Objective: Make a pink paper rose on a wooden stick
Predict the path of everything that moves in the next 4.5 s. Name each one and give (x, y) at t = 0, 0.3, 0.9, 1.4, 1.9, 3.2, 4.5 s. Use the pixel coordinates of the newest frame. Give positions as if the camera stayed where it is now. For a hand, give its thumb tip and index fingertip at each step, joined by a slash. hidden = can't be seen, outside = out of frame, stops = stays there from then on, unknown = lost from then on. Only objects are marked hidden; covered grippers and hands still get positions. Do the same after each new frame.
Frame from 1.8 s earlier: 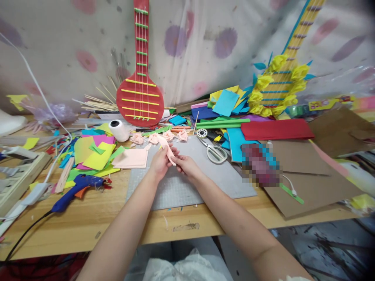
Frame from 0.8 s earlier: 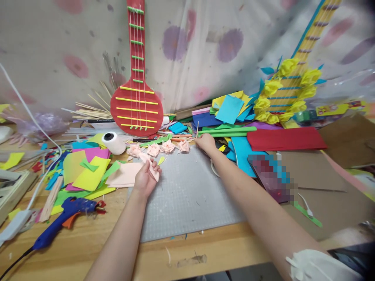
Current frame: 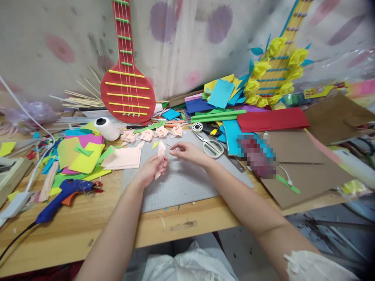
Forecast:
folded pink paper strip: (161, 156) (170, 164) (166, 159) (156, 151) (160, 148) (162, 152) (160, 152)
small roll of clear tape: (197, 127) (197, 127) (197, 127) (196, 128) (194, 128) (173, 165) (173, 162)
left hand: (165, 156)/(167, 159) (175, 165)/(177, 168) (169, 169)/(173, 166) (159, 155)/(163, 157) (160, 157)/(157, 151) (169, 158)/(168, 159) (167, 161)/(165, 160)
right hand: (170, 152)/(173, 152) (169, 156)/(172, 157) (167, 152)/(170, 154) (190, 131)/(188, 129) (198, 128)/(196, 128) (174, 160)/(173, 166) (174, 160)/(172, 161)

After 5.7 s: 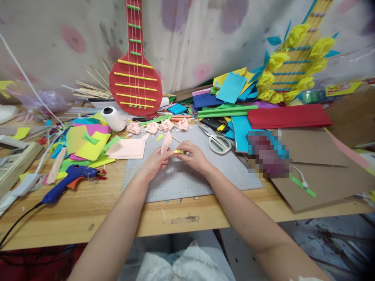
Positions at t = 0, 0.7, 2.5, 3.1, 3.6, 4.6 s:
folded pink paper strip: (166, 144) (167, 145) (166, 144) (165, 144) (163, 141) (174, 149)
small roll of clear tape: (178, 154) (180, 155) (178, 155) (179, 155) (182, 147) (182, 143)
left hand: (175, 152)/(172, 154) (180, 152)/(174, 153) (174, 150)/(170, 154) (169, 151)/(168, 152) (167, 144)/(169, 148) (174, 147)/(180, 154)
right hand: (173, 155)/(175, 156) (172, 156)/(174, 158) (177, 154)/(179, 154) (171, 156)/(172, 150) (178, 146)/(179, 149) (176, 147)/(179, 135)

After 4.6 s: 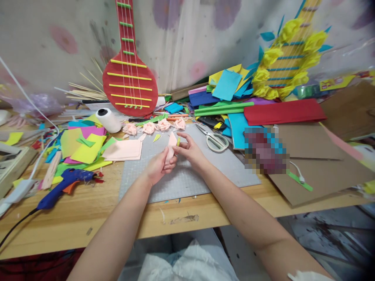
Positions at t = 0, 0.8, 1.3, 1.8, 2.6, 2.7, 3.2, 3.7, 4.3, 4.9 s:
small roll of clear tape: (179, 142) (189, 138) (181, 149) stops
left hand: (171, 147)/(177, 154) (172, 146)/(169, 151) (170, 146)/(166, 150) (170, 146)/(167, 151) (171, 147)/(168, 151) (172, 148)/(169, 151) stops
right hand: (173, 147)/(176, 134) (181, 138)/(181, 135) (174, 148)/(172, 152) (172, 148)/(172, 152) (171, 148)/(174, 152) (171, 148)/(174, 152) (174, 148)/(172, 153) (174, 148)/(171, 149) (173, 148)/(169, 147) (172, 148)/(168, 145)

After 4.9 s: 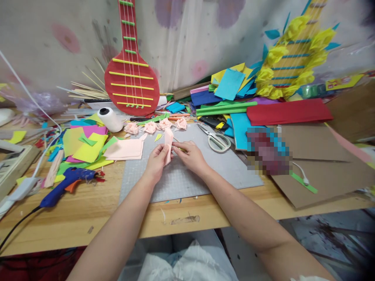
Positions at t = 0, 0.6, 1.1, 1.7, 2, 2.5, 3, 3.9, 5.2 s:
right hand: (174, 148)/(170, 145) (175, 149)/(172, 148) (175, 149)/(173, 149) (174, 150)/(170, 149) (177, 147)/(175, 142) (176, 150)/(176, 149) (177, 149)/(176, 150) (179, 148)/(176, 149) (174, 151)/(175, 152)

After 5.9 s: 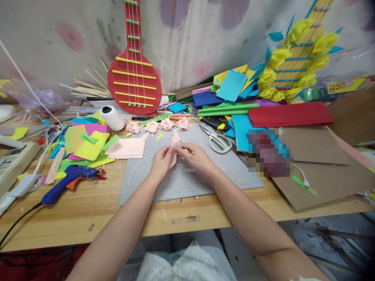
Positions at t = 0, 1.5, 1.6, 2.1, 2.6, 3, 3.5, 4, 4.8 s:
folded pink paper strip: (174, 148) (170, 142) (170, 143) (160, 147) (152, 145) (157, 146) (156, 147) (158, 139) (162, 143)
small roll of clear tape: (186, 151) (179, 153) (179, 152) (163, 161) (155, 162) (155, 165) (156, 168) (167, 159) (174, 147)
white-handled scissors: (216, 140) (216, 140) (216, 140) (213, 139) (209, 142) (186, 156) (186, 155) (207, 141) (214, 150)
left hand: (175, 148)/(178, 150) (173, 143)/(172, 147) (173, 142)/(172, 146) (165, 145)/(161, 150) (156, 144)/(152, 148) (159, 149)/(157, 150) (159, 150)/(156, 152) (163, 139)/(161, 143) (166, 141)/(165, 144)
right hand: (177, 150)/(174, 154) (174, 153)/(172, 151) (174, 154)/(172, 145) (220, 144)/(222, 142) (207, 148)/(212, 142) (187, 164)/(192, 153) (188, 162)/(194, 152) (207, 142)/(211, 137) (171, 149)/(173, 142)

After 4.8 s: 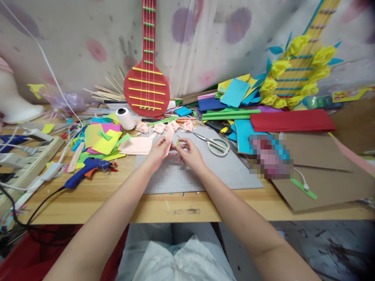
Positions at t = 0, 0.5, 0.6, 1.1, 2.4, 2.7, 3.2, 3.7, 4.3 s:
folded pink paper strip: (168, 141) (166, 145) (167, 145) (166, 144) (172, 147) (171, 149) (173, 154) stops
small roll of clear tape: (179, 145) (195, 130) (201, 123) (204, 125) stops
left hand: (172, 139)/(171, 142) (169, 141)/(169, 144) (169, 141)/(169, 144) (168, 142)/(166, 143) (172, 147)/(168, 144) (170, 150)/(164, 139) (166, 156)/(163, 136) (166, 155)/(162, 137) (165, 155)/(168, 147)
right hand: (176, 147)/(178, 141) (190, 132)/(191, 127) (197, 126)/(197, 122) (186, 133)/(184, 128) (172, 146)/(179, 139) (172, 148)/(176, 143) (175, 154)/(177, 148) stops

